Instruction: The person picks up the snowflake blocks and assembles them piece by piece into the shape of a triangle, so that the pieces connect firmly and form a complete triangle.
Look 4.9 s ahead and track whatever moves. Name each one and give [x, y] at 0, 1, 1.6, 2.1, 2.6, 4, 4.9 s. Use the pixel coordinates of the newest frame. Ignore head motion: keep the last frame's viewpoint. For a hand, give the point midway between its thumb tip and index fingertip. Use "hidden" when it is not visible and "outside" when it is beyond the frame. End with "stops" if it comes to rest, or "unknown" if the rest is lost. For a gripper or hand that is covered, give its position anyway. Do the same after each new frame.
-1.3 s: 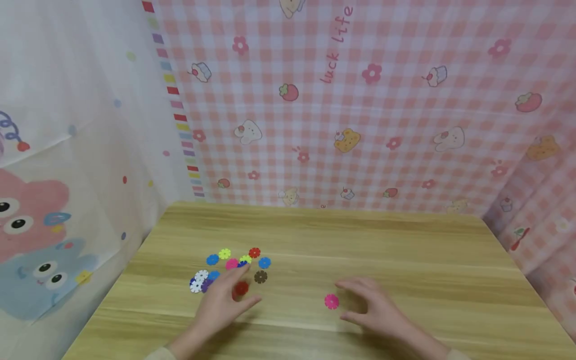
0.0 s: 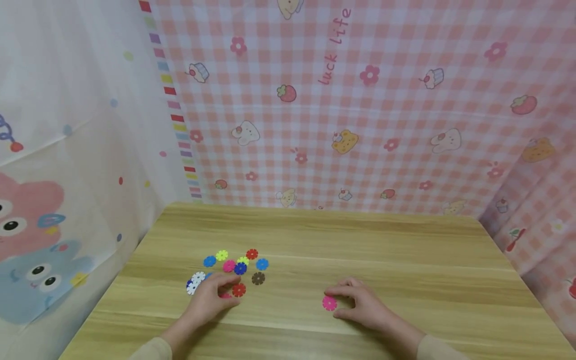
pink snowflake block: [329, 303] [331, 309] [337, 300] [340, 287] [335, 282] [332, 272] [333, 273]
red snowflake block: [239, 290] [239, 292] [239, 286] [251, 274] [292, 277] [320, 273] [322, 275]
left hand: [242, 284] [242, 287] [243, 280] [253, 269] [290, 270] [316, 266] [318, 267]
right hand: [326, 298] [326, 302] [331, 293] [336, 279] [330, 275] [327, 267] [330, 270]

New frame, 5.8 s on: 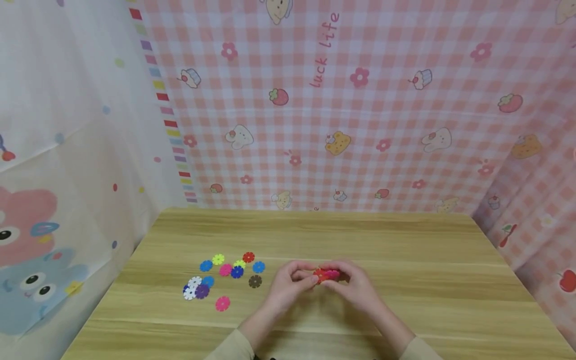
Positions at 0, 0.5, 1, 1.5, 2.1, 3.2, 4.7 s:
white snowflake block: [195, 283] [195, 283] [195, 283] [195, 283] [195, 283] [193, 285] [282, 274]
left hand: [314, 268] [281, 269] [243, 278] [206, 273] [197, 277] [200, 280] [283, 266]

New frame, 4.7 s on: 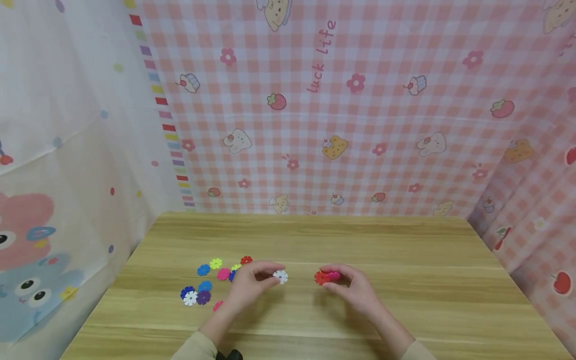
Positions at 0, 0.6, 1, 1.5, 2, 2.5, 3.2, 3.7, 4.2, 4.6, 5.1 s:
pink snowflake block: [333, 276] [331, 273] [335, 271] [335, 269] [336, 270] [340, 271] [344, 270] [347, 270] stops
red snowflake block: [321, 278] [320, 275] [323, 272] [324, 270] [325, 269] [329, 270] [333, 270] [337, 269] stops
white snowflake block: [280, 277] [307, 274] [312, 271] [313, 269] [313, 268] [317, 270] [321, 269] [324, 269] stops
left hand: [281, 269] [307, 267] [311, 266] [311, 264] [307, 265] [310, 265] [274, 263] [231, 262] [205, 271] [199, 281] [200, 288]

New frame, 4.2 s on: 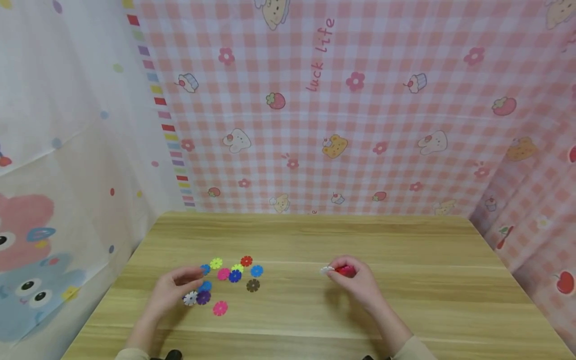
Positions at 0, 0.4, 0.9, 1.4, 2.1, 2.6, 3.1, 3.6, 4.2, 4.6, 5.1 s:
white snowflake block: [190, 298] [190, 298] [190, 298] [191, 296] [188, 288] [197, 277] [250, 270] [296, 274] [302, 274] [306, 274] [308, 273]
left hand: [205, 271] [199, 281] [201, 289] [199, 292] [196, 281] [205, 269] [253, 264] [297, 270] [303, 269] stops
right hand: [326, 267] [327, 266] [327, 264] [326, 265] [326, 265] [325, 266] [320, 267] stops

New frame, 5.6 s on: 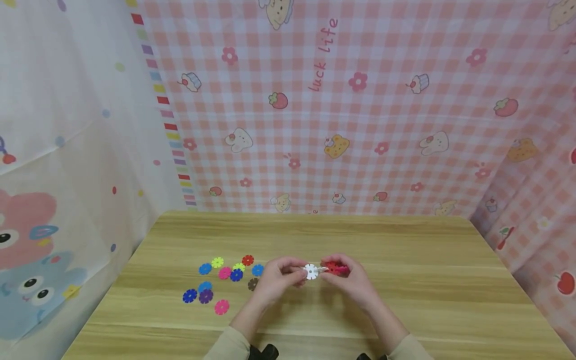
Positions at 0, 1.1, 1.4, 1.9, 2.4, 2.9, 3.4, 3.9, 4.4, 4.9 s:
pink snowflake block: [345, 270] [350, 265] [351, 265] stops
white snowflake block: [322, 269] [327, 267] [329, 266] stops
white snowflake block: [311, 271] [316, 269] [317, 269] [321, 268] stops
purple snowflake block: [206, 295] [206, 295] [206, 295] [206, 295] [206, 295] [206, 295] [205, 295] [204, 292] [204, 282] [242, 270]
left hand: [305, 265] [308, 263] [307, 262] [273, 266] [233, 277] [212, 282] [211, 290] [211, 288] [209, 276] [243, 265]

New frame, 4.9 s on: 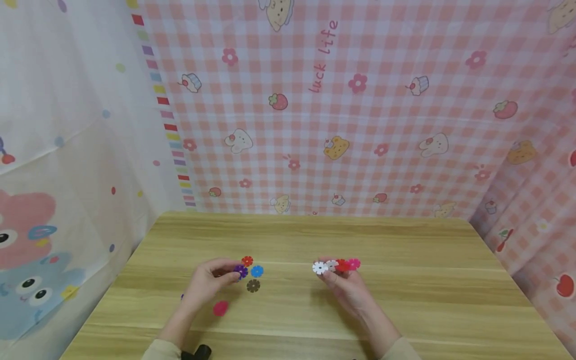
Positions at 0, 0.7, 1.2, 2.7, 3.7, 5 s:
pink snowflake block: [354, 264] [351, 265] [350, 265] [348, 259] [341, 249] [335, 229]
red snowflake block: [342, 265] [340, 267] [339, 267] [337, 263] [332, 255] [331, 238]
white snowflake block: [331, 265] [329, 267] [328, 267] [327, 264] [322, 260] [327, 247]
purple snowflake block: [241, 271] [302, 271] [304, 271] [306, 269] [305, 272] [319, 266]
left hand: [242, 266] [299, 266] [302, 267] [304, 268] [301, 263] [286, 262]

